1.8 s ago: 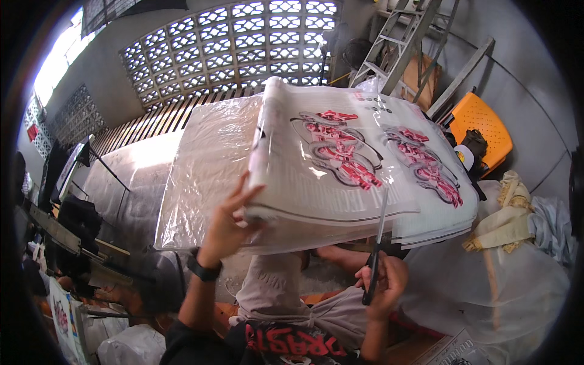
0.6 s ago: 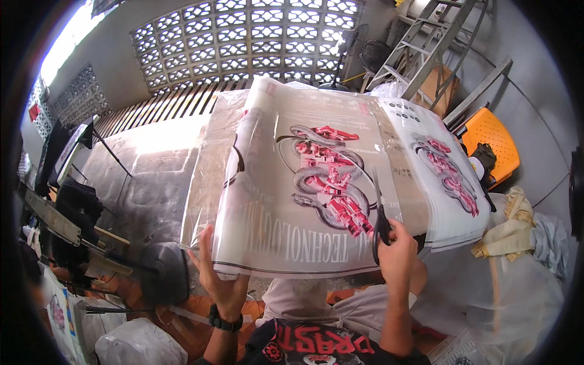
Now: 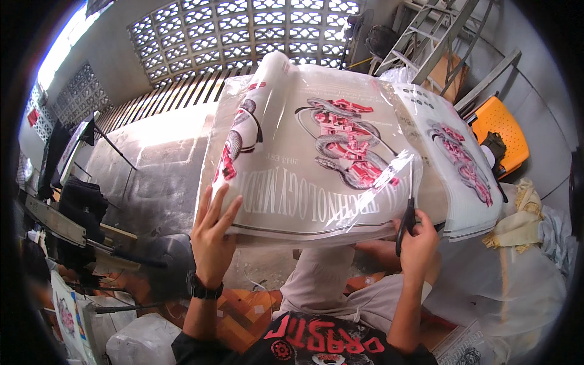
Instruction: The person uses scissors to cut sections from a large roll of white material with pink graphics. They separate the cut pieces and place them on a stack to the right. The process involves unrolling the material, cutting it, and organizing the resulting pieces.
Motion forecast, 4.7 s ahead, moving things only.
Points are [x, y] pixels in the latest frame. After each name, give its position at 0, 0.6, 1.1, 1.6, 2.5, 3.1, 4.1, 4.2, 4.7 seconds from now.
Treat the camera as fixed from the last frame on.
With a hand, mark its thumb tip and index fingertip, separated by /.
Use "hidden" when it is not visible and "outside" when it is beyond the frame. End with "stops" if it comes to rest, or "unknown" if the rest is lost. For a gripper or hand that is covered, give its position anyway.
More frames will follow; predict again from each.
black-handled scissors: [409, 210] [473, 198] [481, 203] [499, 161] [352, 294] [349, 279] [349, 279] [349, 279] [351, 270]
roll of white film with pink graphics: [260, 151] [296, 141] [311, 140] [306, 138] [289, 143] [286, 147] [283, 159] stops
left hand: [223, 230]/[236, 197] [281, 233]/[294, 202] [272, 233]/[285, 207] [278, 234]/[273, 203] [321, 219]/[306, 177] [325, 229]/[318, 188] [328, 264]/[334, 238] stops
right hand: [397, 220]/[412, 215] [461, 200]/[472, 194] [462, 209]/[476, 201] [478, 166]/[495, 157] [349, 316]/[340, 298] [345, 295]/[340, 279] [339, 298]/[343, 277] [339, 298]/[343, 277] [338, 295]/[351, 261]

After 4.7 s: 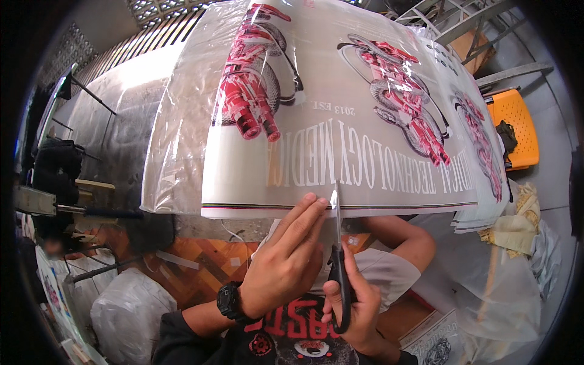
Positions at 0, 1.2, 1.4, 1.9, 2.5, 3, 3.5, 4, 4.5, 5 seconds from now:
black-handled scissors: [339, 255] [340, 194] [341, 190] [340, 171] [339, 136] [335, 94] [333, 69] [329, 44] [328, 31] [329, 17]
roll of white film with pink graphics: [251, 99] [250, 98] [248, 98] [247, 95] [250, 88] [254, 76] [259, 74] [261, 70] [261, 72] [263, 66]
left hand: [314, 246]/[325, 213] [312, 249]/[322, 213] [313, 250]/[323, 213] [315, 250]/[324, 215] [317, 248]/[325, 214] [317, 250]/[326, 216] [323, 258]/[326, 222] [316, 267]/[325, 230] [316, 269]/[324, 235] [320, 278]/[325, 235]
right hand: [319, 287]/[340, 243] [329, 208]/[339, 182] [330, 200]/[341, 177] [331, 177]/[339, 159] [329, 134]/[330, 130] [323, 90]/[321, 103] [320, 62]/[321, 78] [317, 38]/[318, 53] [314, 22]/[316, 35] [313, 6]/[316, 17]

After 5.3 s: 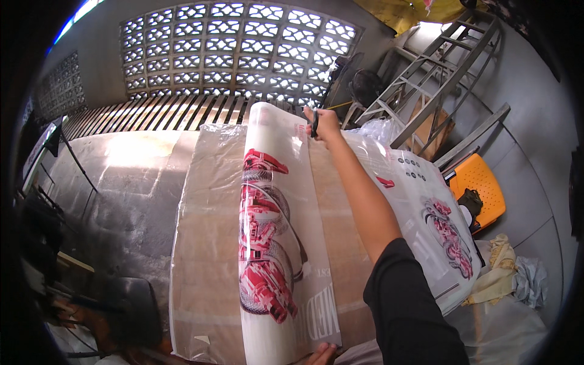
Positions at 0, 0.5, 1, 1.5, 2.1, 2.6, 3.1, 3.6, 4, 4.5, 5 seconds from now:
black-handled scissors: [314, 120] [433, 170] [412, 229] [431, 236] [454, 218] [473, 250] [477, 248] [436, 326] [404, 305] [423, 216] [472, 221]
roll of white film with pink graphics: [272, 233] [279, 246] [279, 246] [279, 246] [279, 246] [279, 246] [279, 246] [259, 238] [284, 236] [337, 234] [373, 226]
cut film sheet with pink graphic: [392, 205] [392, 205] [375, 232] [384, 238] [415, 232] [453, 246] [464, 251] stops
left hand: outside/[332, 357] outside/[365, 352] [351, 312]/[349, 281] [360, 309]/[345, 273] [394, 292]/[379, 261] [447, 290]/[440, 266] [437, 306]/[437, 273] [311, 355]/[311, 327] [328, 336]/[331, 325] [377, 353]/[388, 321] [391, 316]/[394, 276]
right hand: [302, 109]/[305, 119] [415, 184]/[424, 188] [420, 238]/[420, 236] [433, 250]/[436, 248] [457, 234]/[463, 222] [473, 258]/[478, 248] [483, 257]/[490, 248] [432, 330]/[432, 317] [400, 316]/[387, 302] [410, 229]/[416, 212] [463, 228]/[466, 221]

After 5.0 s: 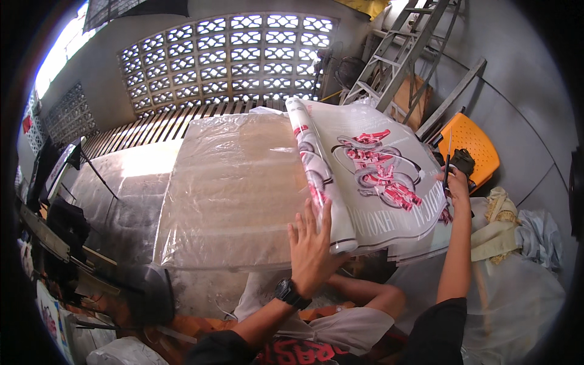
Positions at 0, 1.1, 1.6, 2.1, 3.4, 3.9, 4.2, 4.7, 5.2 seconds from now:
black-handled scissors: [447, 169] [355, 167] [395, 159] [390, 166] [260, 310] [256, 307] [256, 305] [257, 305] [257, 293]
roll of white film with pink graphics: [324, 173] [217, 193] [220, 177] [203, 189] [199, 200] [197, 203] [196, 206] [195, 209] [197, 212]
left hand: [344, 253]/[326, 202] [191, 290]/[184, 266] [199, 259]/[208, 238] [197, 273]/[211, 253] [232, 252]/[230, 234] stops
right hand: [438, 177]/[442, 170] [340, 179]/[349, 164] [380, 172]/[386, 161] [378, 182]/[385, 170] [249, 321]/[256, 308] [240, 318]/[254, 301] [239, 319]/[253, 300] [245, 320]/[261, 293] [241, 309]/[261, 282]

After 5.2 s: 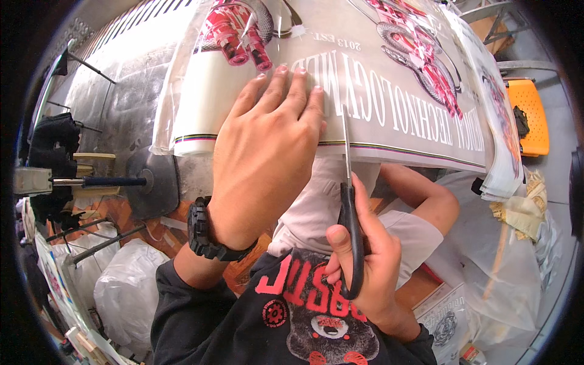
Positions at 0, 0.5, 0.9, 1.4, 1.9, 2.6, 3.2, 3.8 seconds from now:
black-handled scissors: [349, 201] [351, 162] [348, 124] [348, 117] [346, 106] [350, 96] [349, 70] [342, 23]
roll of white film with pink graphics: [235, 53] [237, 39] [240, 31] [239, 31] [240, 32] [239, 29] [238, 28] [243, 9]
left hand: [314, 120]/[313, 90] [312, 127]/[310, 92] [310, 133]/[312, 93] [313, 134]/[314, 92] [313, 131]/[315, 94] [310, 132]/[314, 93] stops
right hand: [323, 232]/[350, 180] [330, 188]/[348, 147] [327, 144]/[346, 119] [329, 133]/[347, 116] [330, 117]/[346, 106] [333, 107]/[347, 97] [332, 77]/[347, 74] [322, 17]/[328, 38]

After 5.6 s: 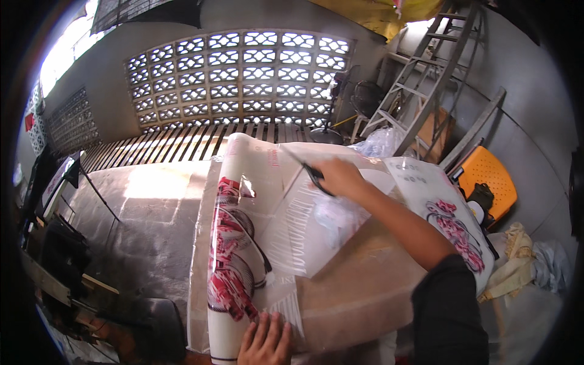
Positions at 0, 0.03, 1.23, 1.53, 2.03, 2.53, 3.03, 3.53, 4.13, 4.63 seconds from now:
black-handled scissors: [310, 171] [318, 187] [378, 294] stops
roll of white film with pink graphics: [235, 246] [234, 248] [281, 274] [281, 274] [281, 274] [281, 274] [281, 274] [245, 268] [209, 331] [119, 325]
cut film sheet with pink graphic: [324, 214] [324, 214] [377, 198] [380, 208] [432, 241] [436, 236] [443, 230] [449, 237] stops
left hand: [290, 350]/[287, 328] [290, 349]/[288, 328] [393, 253]/[399, 243] [417, 296]/[426, 283] [405, 285]/[395, 267] [416, 230]/[402, 217] [405, 266]/[397, 241] [215, 314]/[193, 290] outside unknown
right hand: [306, 184]/[314, 172] [317, 201]/[325, 190] [417, 287]/[410, 274] [439, 207]/[436, 205] [478, 288]/[479, 281] [468, 284]/[470, 277] [485, 281]/[487, 279] [342, 345]/[337, 329] outside/[254, 362] [205, 357]/[202, 337]

